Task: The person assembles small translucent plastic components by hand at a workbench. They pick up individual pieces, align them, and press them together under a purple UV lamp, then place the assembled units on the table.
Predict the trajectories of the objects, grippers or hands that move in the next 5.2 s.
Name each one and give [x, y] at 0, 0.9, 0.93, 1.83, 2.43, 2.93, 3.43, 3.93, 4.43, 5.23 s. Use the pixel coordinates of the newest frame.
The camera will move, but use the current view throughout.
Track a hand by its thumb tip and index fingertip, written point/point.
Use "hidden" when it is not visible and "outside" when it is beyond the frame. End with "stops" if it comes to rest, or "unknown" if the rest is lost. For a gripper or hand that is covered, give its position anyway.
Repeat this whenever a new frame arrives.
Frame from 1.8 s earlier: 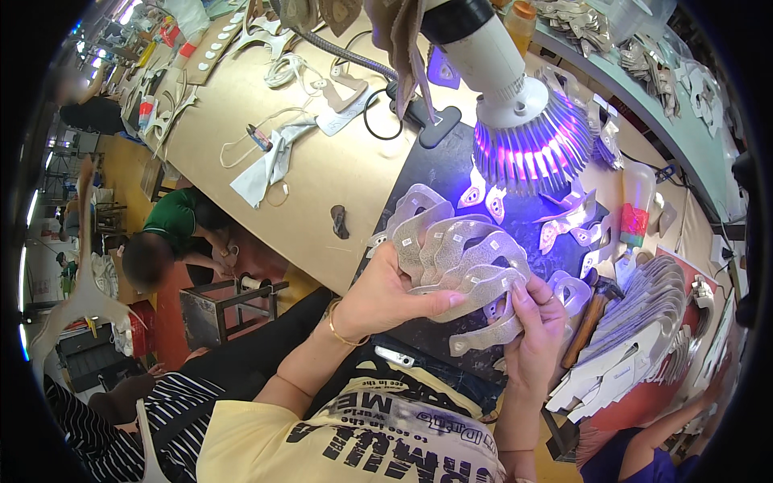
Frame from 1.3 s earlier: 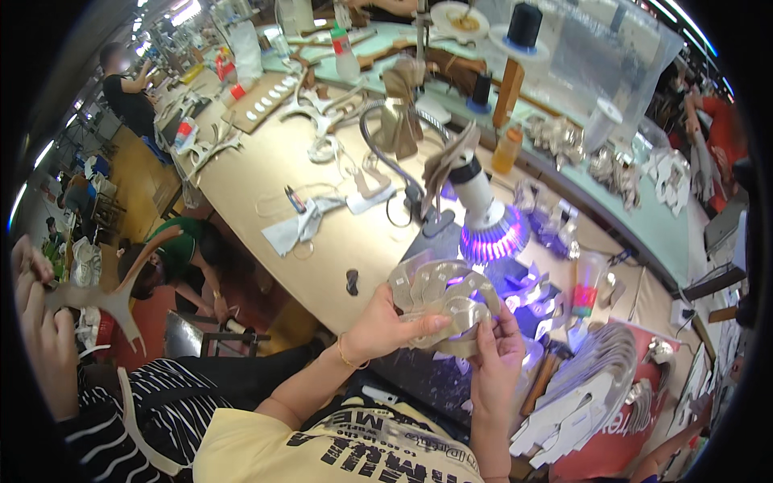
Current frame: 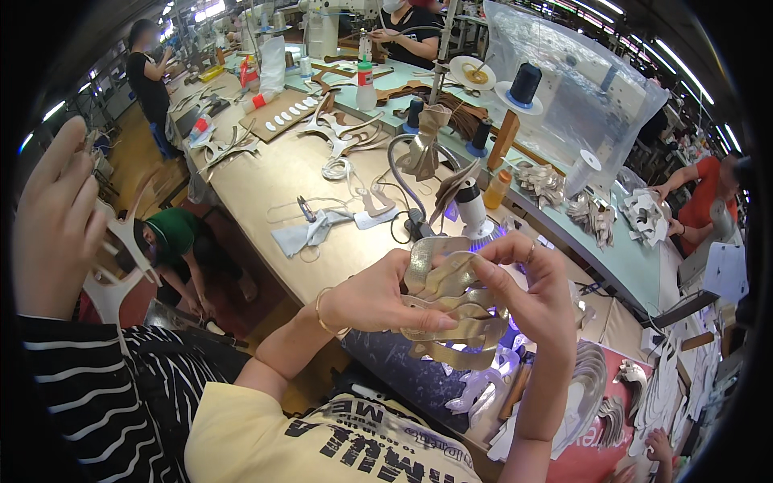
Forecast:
stack of gold U-shaped cutout pieces: [454, 302] [451, 290] [450, 290] [408, 295] [405, 290] [362, 272] [336, 266] [312, 258] [344, 268] [382, 307]
gold cutout piece: hidden hidden hidden [416, 255] [417, 236] [552, 280] [488, 359] [373, 354] [439, 426] hidden
left hand: [450, 330]/[466, 273] [445, 314]/[461, 256] [443, 316]/[460, 257] [401, 338]/[430, 257] [393, 322]/[410, 260] [331, 289]/[344, 213] [310, 278]/[314, 212] [288, 272]/[289, 216] [318, 275]/[323, 221] [350, 331]/[371, 279]
right hand: [477, 268]/[477, 261] [495, 400]/[499, 384] [505, 398]/[510, 379] [427, 235]/[443, 238] [439, 237]/[443, 218] [594, 271]/[597, 245] [498, 351]/[497, 343] [388, 363]/[386, 356] [450, 444]/[446, 438] outside

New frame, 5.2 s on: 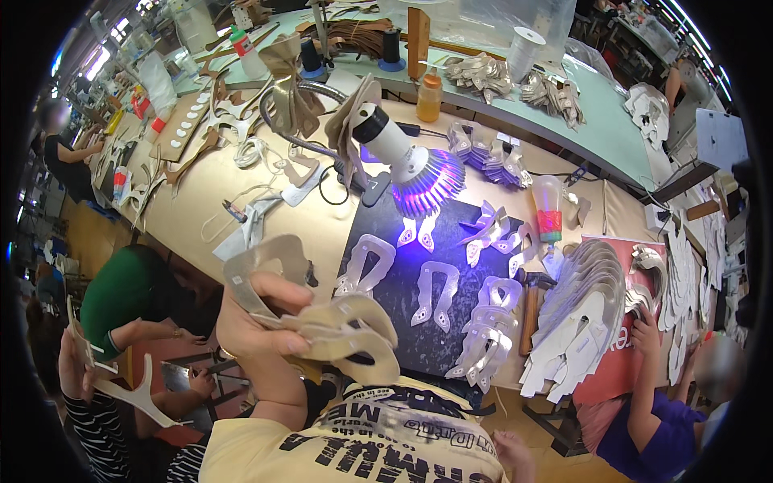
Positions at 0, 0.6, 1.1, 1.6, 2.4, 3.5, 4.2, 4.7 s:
stack of gold U-shaped cutout pieces: [320, 316] [361, 300] [377, 295] [378, 297] [368, 338] [477, 344] [477, 301] [454, 289]
left hand: [296, 360]/[294, 289] [337, 343]/[346, 282] [365, 328]/[384, 267] [371, 330]/[395, 271] [342, 373]/[357, 326] [448, 377]/[464, 317] [467, 320]/[479, 285] [452, 315]/[459, 295]

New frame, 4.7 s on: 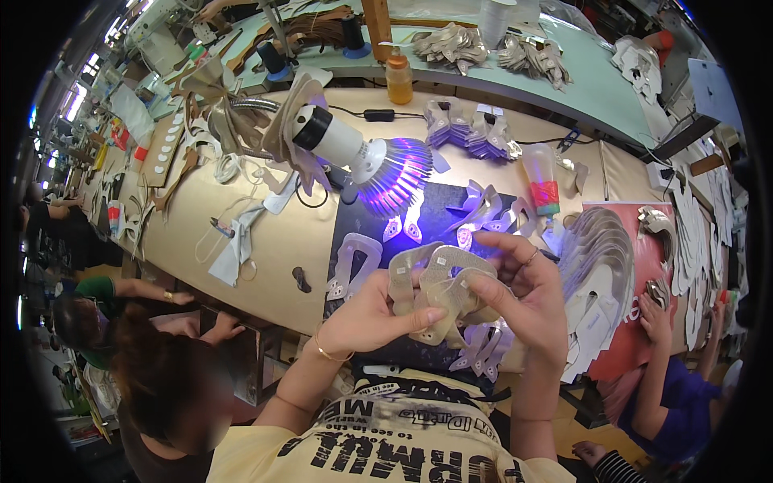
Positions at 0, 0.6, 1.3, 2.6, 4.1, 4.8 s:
stack of gold U-shaped cutout pieces: [441, 287] [428, 281] [377, 346] [395, 319] [353, 352] [385, 365]
pale U-shaped cutout piece: [430, 279] [430, 279] [430, 279] [430, 279] [399, 309] [350, 276]
left hand: [440, 316]/[448, 292] [433, 311]/[438, 280] [365, 377]/[380, 337] [393, 347]/[403, 317] [331, 375]/[345, 351] [357, 386]/[372, 360]
right hand: [477, 284]/[478, 242] [478, 287]/[481, 260] [429, 375]/[424, 349] [444, 293]/[445, 284] [412, 300]/[420, 291] [389, 262]/[397, 221]

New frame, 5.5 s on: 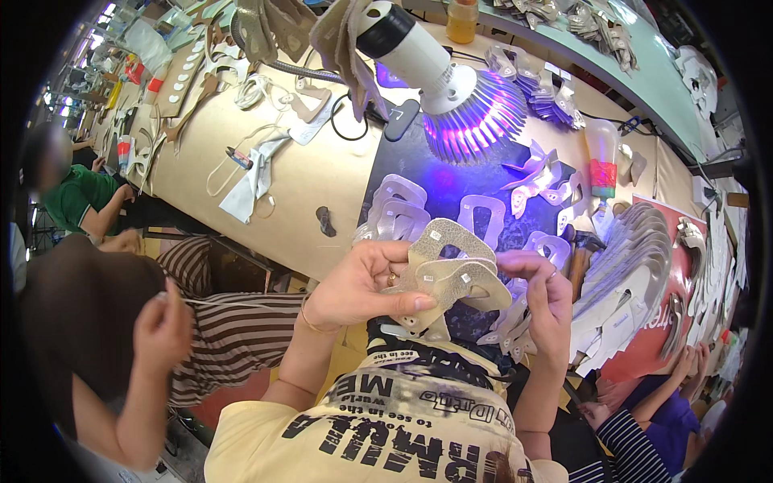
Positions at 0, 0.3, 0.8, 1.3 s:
stack of gold U-shaped cutout pieces: [449, 275] [445, 272] [412, 242] [455, 257]
gold U-shaped cutout piece: hidden [461, 281] [495, 239] [500, 217]
left hand: [426, 306]/[443, 266] [423, 295]/[436, 267] [398, 257]/[408, 236] [442, 273]/[453, 254]
right hand: [519, 276]/[504, 267] [482, 297]/[496, 288] [501, 237]/[509, 216] [490, 266]/[493, 235]

